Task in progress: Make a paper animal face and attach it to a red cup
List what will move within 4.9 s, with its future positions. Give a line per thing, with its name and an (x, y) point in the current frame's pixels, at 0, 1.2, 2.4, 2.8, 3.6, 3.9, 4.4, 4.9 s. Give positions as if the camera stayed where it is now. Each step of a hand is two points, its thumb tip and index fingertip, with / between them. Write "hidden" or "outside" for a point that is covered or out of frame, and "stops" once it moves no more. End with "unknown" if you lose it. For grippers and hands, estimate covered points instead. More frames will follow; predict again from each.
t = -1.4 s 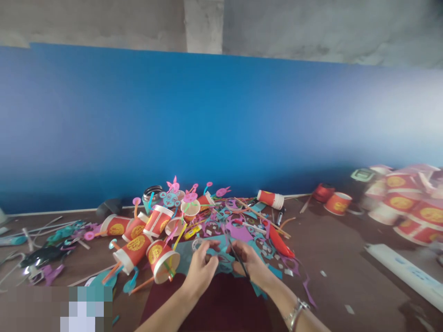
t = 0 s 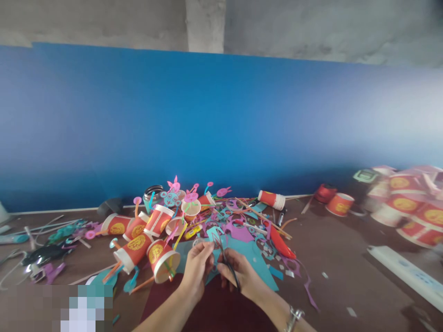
left hand: (214, 243)/(212, 253) (214, 240)/(213, 250) (214, 240)/(216, 253) (216, 241)/(216, 254) (216, 242)/(215, 255) (216, 242)/(216, 254) (216, 241)/(215, 254) (207, 237)/(208, 247)

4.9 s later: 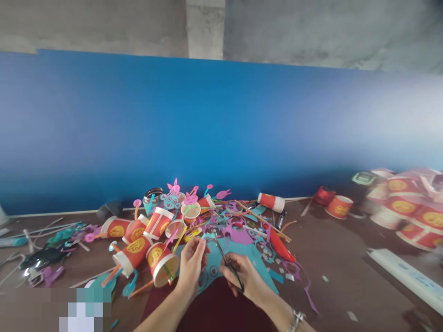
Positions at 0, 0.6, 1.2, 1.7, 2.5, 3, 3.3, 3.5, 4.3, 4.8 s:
left hand: (207, 239)/(207, 250) (209, 240)/(208, 249) (213, 243)/(212, 253) (211, 243)/(210, 252) (214, 244)/(210, 254) (214, 244)/(210, 253) (212, 242)/(211, 255) (213, 243)/(211, 256) (215, 244)/(212, 257) (216, 246)/(213, 259)

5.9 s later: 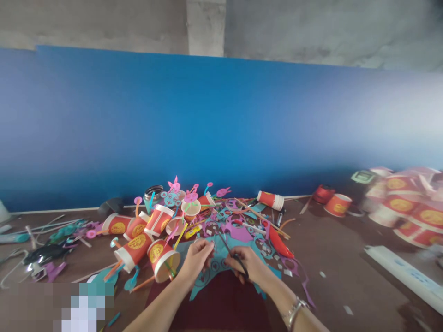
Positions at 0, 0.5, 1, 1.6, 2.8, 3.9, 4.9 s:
black-handled scissors: (233, 255) (249, 267) (247, 307) (233, 286) (238, 288) (242, 265) (244, 257)
large teal paper sheet with drawings: (224, 253) (224, 253) (233, 258) (233, 253) hidden (229, 252) (226, 250)
left hand: (215, 242)/(212, 255) (216, 260)/(218, 252) (217, 270)/(219, 273) (218, 270)/(219, 274) unknown
right hand: (224, 260)/(228, 265) (245, 275)/(249, 279) (242, 289)/(240, 308) (225, 270)/(225, 282) (235, 269)/(234, 279) (238, 265)/(237, 280) (245, 265)/(243, 271)

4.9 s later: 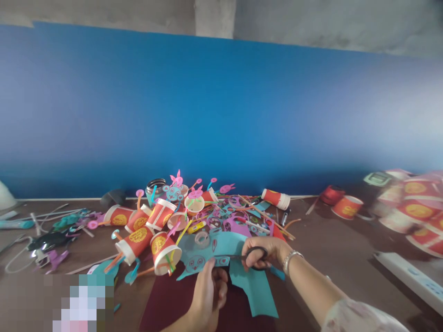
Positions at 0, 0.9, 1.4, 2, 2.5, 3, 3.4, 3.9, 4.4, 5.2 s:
black-handled scissors: (248, 256) (240, 253) (241, 251) (234, 292) (230, 287) (228, 288) (228, 287) (232, 265) (235, 253) (240, 245)
teal paper strip with heart drawings: hidden (220, 261) (218, 258) (221, 253) (222, 252) (222, 253) (223, 255) (220, 256) (228, 264) (241, 268)
red paper cup with yellow and green straws: (165, 254) (165, 254) (165, 254) (165, 254) (165, 254) (165, 254) (165, 254) (165, 254) (165, 254) (153, 267)
left hand: (218, 258)/(223, 275) (216, 256)/(221, 271) (205, 255)/(211, 270) (210, 255)/(216, 280) (211, 257)/(215, 276) (210, 256)/(214, 276) (211, 256)/(216, 277) (210, 256)/(215, 273) (206, 255)/(209, 266) (206, 254)/(214, 241)
right hand: (248, 265)/(246, 271) (240, 263)/(238, 268) (239, 262)/(238, 267) (223, 286)/(227, 301) (214, 279)/(220, 295) (213, 280)/(218, 295) (215, 283)/(218, 296) (238, 272)/(229, 256) (233, 267)/(227, 256) (237, 255)/(233, 243)

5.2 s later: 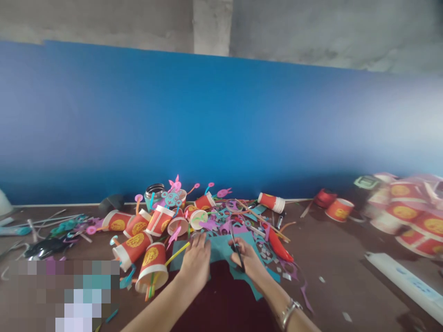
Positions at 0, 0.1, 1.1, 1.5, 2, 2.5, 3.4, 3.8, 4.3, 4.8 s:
black-handled scissors: (236, 247) (236, 246) (237, 249) (242, 245) (251, 237) (250, 237) (243, 253) (242, 254) (236, 257) (236, 255)
large teal paper sheet with drawings: (224, 250) (222, 250) (223, 250) (226, 251) (235, 275) (226, 275) stops
teal paper strip with heart drawings: (237, 270) (237, 270) (237, 269) (232, 250) (239, 239) (238, 239) (233, 240) (226, 240) (221, 233) (219, 225)
left hand: (204, 257)/(211, 244) (194, 253)/(202, 248) (207, 228)/(213, 225) (219, 242)/(220, 230) (221, 251)/(225, 249) (236, 273)/(236, 264) (226, 240)/(226, 256) (224, 244)/(219, 253) (218, 241)/(215, 249) (214, 230)/(214, 231)
right hand: (234, 257)/(229, 246) (235, 257)/(230, 246) (235, 257)/(230, 245) (238, 255)/(234, 243) (244, 245)/(242, 233) (243, 243)/(241, 235) (238, 251)/(236, 241) (236, 250)/(235, 236) (226, 262)/(225, 262) (227, 260)/(227, 262)

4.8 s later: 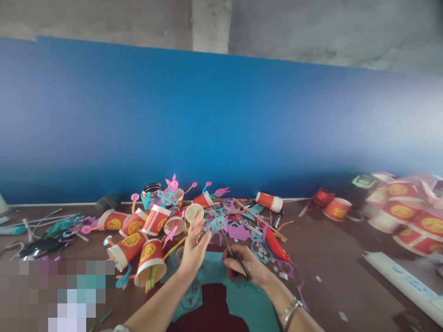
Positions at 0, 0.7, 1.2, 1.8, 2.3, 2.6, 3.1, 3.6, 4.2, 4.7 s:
black-handled scissors: (233, 255) (231, 258) (231, 256) (233, 253) (230, 255) (230, 256) (230, 254) (233, 246) (227, 256) (226, 255)
teal paper strip with heart drawings: (215, 224) (201, 201) (197, 194) (220, 206) (221, 231) (219, 233) (214, 237) (219, 243) (214, 239) (214, 238)
red paper cup with pink animal face: (195, 215) (191, 201) (190, 196) (189, 204) stops
left hand: (210, 230)/(211, 231) (194, 202)/(195, 203) (193, 197)/(192, 192) (213, 210)/(210, 219) (219, 238)/(214, 245) (217, 239)/(213, 244) (217, 239)/(215, 243) (221, 243)/(216, 250) (216, 241)/(210, 245) (215, 238)/(211, 246)
right hand: (222, 260)/(223, 261) (221, 263)/(221, 262) (221, 262)/(221, 261) (222, 258)/(221, 256) (219, 258)/(221, 259) (217, 259)/(223, 264) (219, 256)/(224, 261) (223, 248)/(225, 251) (216, 259)/(220, 263) (215, 259)/(220, 264)

